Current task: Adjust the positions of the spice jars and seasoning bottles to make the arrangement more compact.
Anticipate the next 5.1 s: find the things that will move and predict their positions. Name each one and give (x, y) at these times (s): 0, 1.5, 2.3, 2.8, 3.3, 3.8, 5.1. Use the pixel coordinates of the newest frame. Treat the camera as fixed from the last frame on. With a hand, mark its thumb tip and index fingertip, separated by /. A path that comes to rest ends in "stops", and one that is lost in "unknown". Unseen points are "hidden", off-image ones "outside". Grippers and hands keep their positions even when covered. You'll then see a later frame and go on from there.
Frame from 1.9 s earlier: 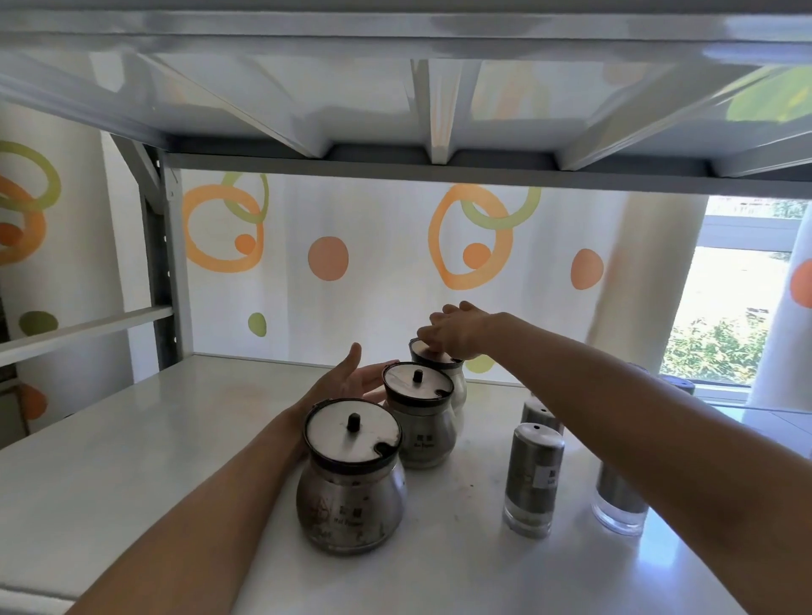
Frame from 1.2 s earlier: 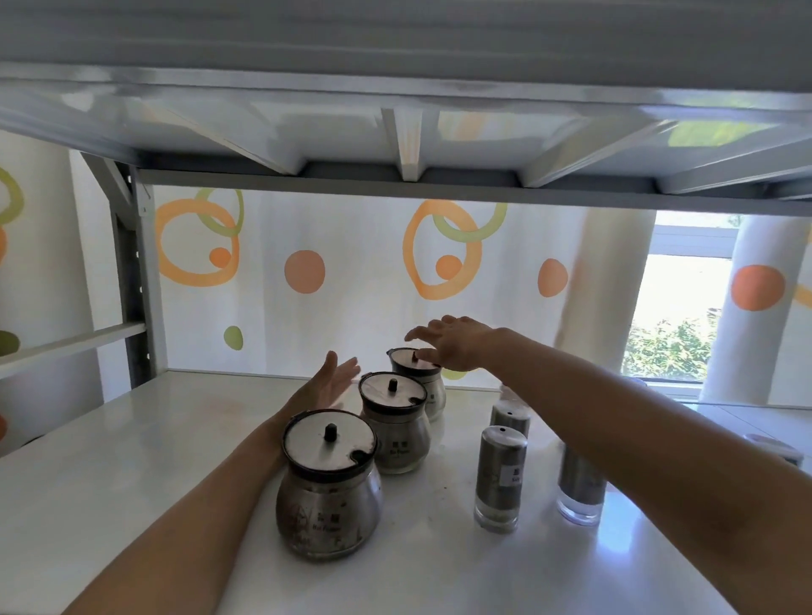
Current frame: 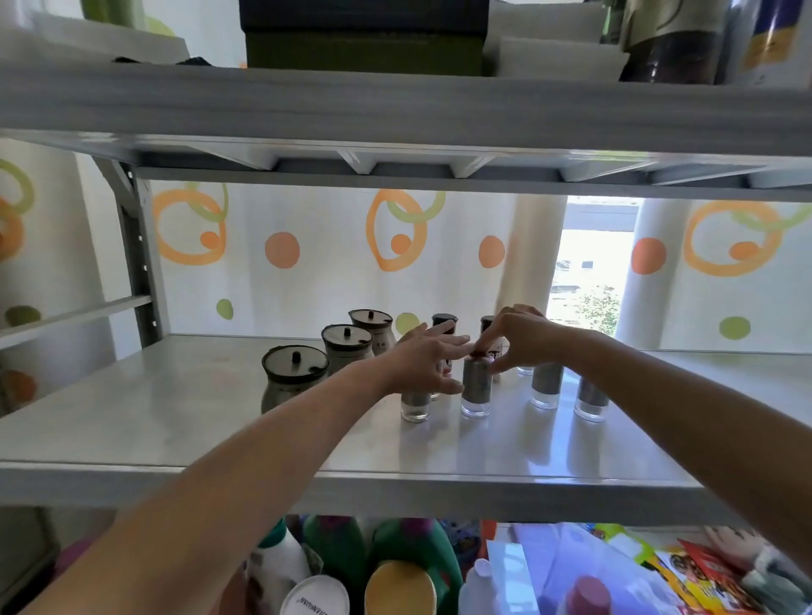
left hand: (461, 383)/(479, 340) (443, 368)/(480, 348) (403, 347)/(424, 342) (404, 339)/(440, 338) (402, 334)/(441, 335) (399, 338)/(438, 342) (401, 340)/(446, 335)
right hand: (480, 367)/(466, 351) (459, 413)/(479, 386) (460, 318)/(446, 314) (444, 358)/(436, 343) (430, 360)/(436, 347) (427, 362)/(428, 353) (445, 355)/(443, 330)

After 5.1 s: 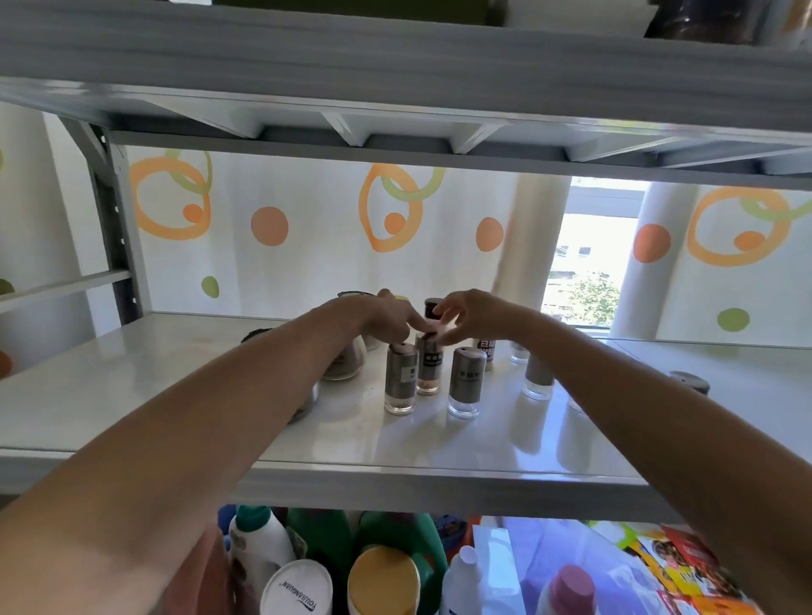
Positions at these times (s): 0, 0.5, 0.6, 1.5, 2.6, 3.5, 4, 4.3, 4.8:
steel shaker with black label: (429, 363) (444, 362) stops
steel and glass seasoning shaker: (689, 383) (689, 383) (689, 383) (667, 411) (639, 412) stops
left hand: (391, 326)/(438, 321) (532, 344)/(572, 321) (556, 360)/(599, 333) (611, 372)/(673, 361) (530, 334)/(550, 332) (510, 336)/(548, 343) (514, 335)/(553, 345) stops
right hand: (436, 343)/(436, 316) (619, 342)/(615, 326) (623, 360)/(618, 333) (646, 440)/(646, 407) (564, 354)/(564, 318) (526, 365)/(542, 353) (522, 361)/(556, 356) (530, 372)/(539, 357) (529, 370)/(554, 365)

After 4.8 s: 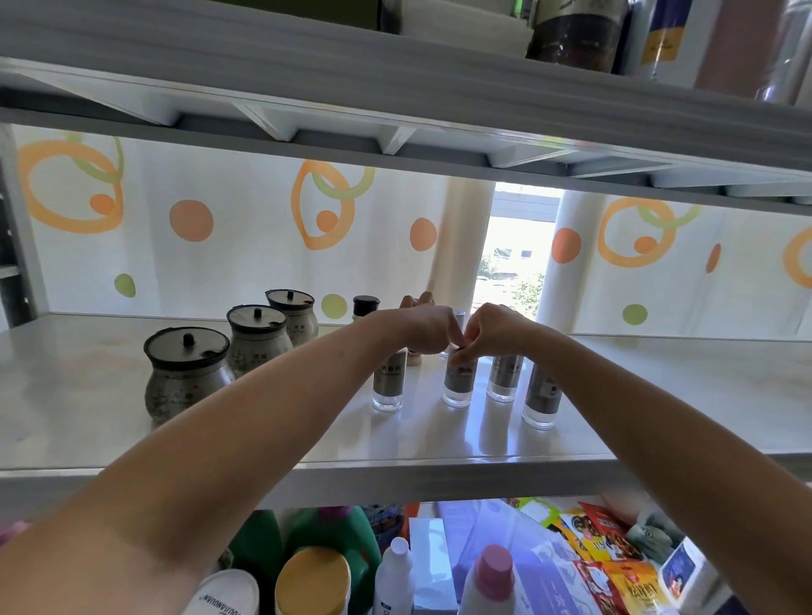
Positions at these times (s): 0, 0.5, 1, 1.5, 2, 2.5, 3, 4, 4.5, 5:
round steel spice pot with lid: (188, 375) (188, 375) (188, 375) (188, 375) (188, 375) (188, 375) (188, 375) (188, 375) (198, 387) (216, 399)
steel and glass seasoning shaker: (459, 375) (455, 358) stops
steel shaker with black label: (452, 329) (452, 329) (452, 329) (447, 333) (445, 342) (443, 343) (440, 333) stops
left hand: (433, 325)/(472, 334) (388, 303)/(418, 304) (410, 290)/(431, 279) (428, 308)/(451, 303) (421, 316)/(451, 316) (417, 315)/(451, 320) (417, 320)/(448, 306) (176, 293)/(198, 300) (198, 317)/(220, 327) (204, 334)/(237, 338)
right hand: (447, 362)/(471, 357) (453, 326)/(455, 309) (468, 308)/(446, 293) (440, 316)/(445, 306) (444, 334)/(443, 305) (447, 337)/(446, 314) (446, 336)/(444, 309) (210, 319)/(241, 300) (193, 345)/(220, 354) (204, 376)/(240, 357)

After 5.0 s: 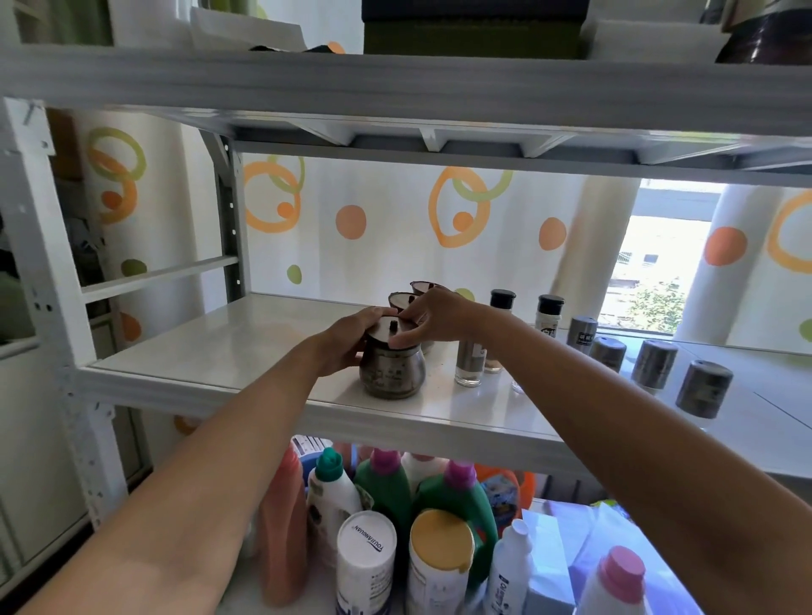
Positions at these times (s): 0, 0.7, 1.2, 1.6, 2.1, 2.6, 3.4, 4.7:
left hand: (381, 311)/(403, 317) (344, 294)/(370, 309) (385, 289)/(394, 296) (397, 300)/(405, 310) (398, 308)/(403, 322) (392, 289)/(400, 314) (369, 299)/(377, 274) (409, 286)/(406, 296)
right hand: (387, 343)/(416, 330) (412, 297)/(419, 289) (415, 312)/(436, 302) (411, 318)/(427, 312) (413, 326)/(429, 323) (412, 297)/(439, 309) (450, 287)/(452, 288) (448, 296)/(433, 297)

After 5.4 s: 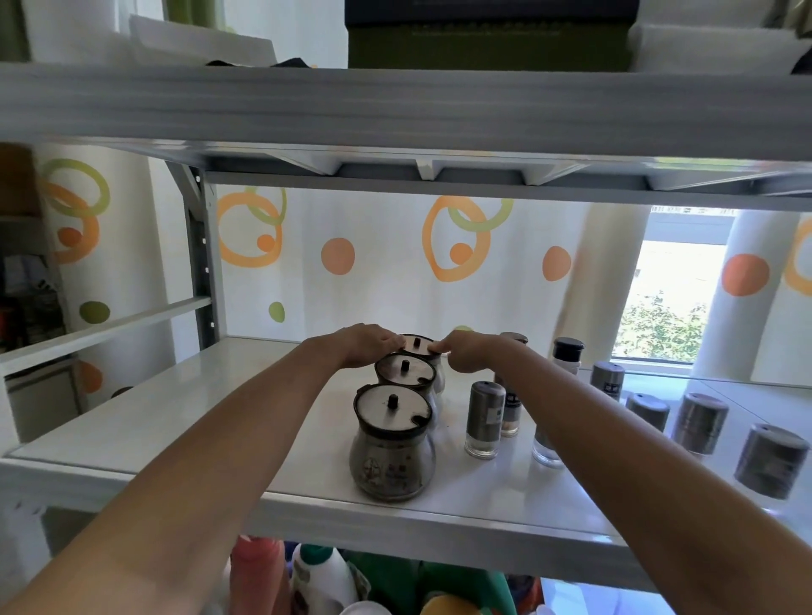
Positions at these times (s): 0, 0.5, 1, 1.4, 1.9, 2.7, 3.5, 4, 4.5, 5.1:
steel and glass seasoning shaker: (485, 420) (485, 420) (484, 420) (483, 425) (462, 454) (464, 452) (464, 452) (464, 452) (464, 452) (468, 457)
steel and glass seasoning shaker: (547, 448) (547, 448) (547, 448) (547, 448) (547, 448) (547, 448) (542, 445) (522, 463) (517, 464) (509, 460)
left hand: (404, 337)/(399, 352) (443, 328)/(447, 316) (497, 401)/(491, 376) (496, 406)/(487, 392) (476, 435)/(470, 417) (504, 418)/(495, 399) (551, 424)/(552, 405) (535, 439)/(535, 418) (529, 441)/(525, 408) (483, 457)/(488, 423)
right hand: (458, 353)/(430, 343) (468, 331)/(461, 324) (510, 397)/(501, 373) (482, 435)/(488, 407) (458, 472)/(468, 437) (538, 433)/(560, 401) (530, 456)/(534, 428) (512, 475)/(519, 441) (508, 484)/(513, 446) (506, 485)/(509, 447)

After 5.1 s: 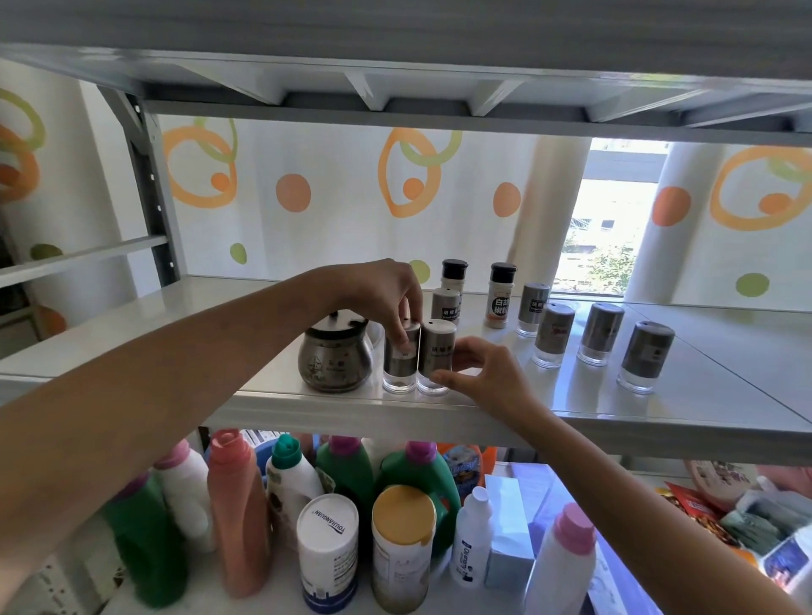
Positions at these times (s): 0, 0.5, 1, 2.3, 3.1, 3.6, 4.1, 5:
steel shaker with black label: (445, 308) (445, 308) (441, 304) (396, 314) stops
steel and glass seasoning shaker: (552, 335) (552, 335) (552, 335) (552, 335) (552, 335) (552, 335) (552, 335) (481, 322)
left hand: (410, 351)/(419, 327) (426, 296)/(424, 285) (444, 302)/(446, 284) (394, 299)/(405, 293) (399, 307)/(408, 306) (412, 291)/(417, 285) (527, 305)/(536, 281) (454, 289)/(472, 295)
right hand: (431, 376)/(437, 348) (465, 377)/(463, 341) (444, 328)/(445, 303) (409, 296)/(414, 295) (408, 292)/(418, 302) (432, 280)/(437, 286) (545, 325)/(578, 290) (461, 340)/(478, 318)

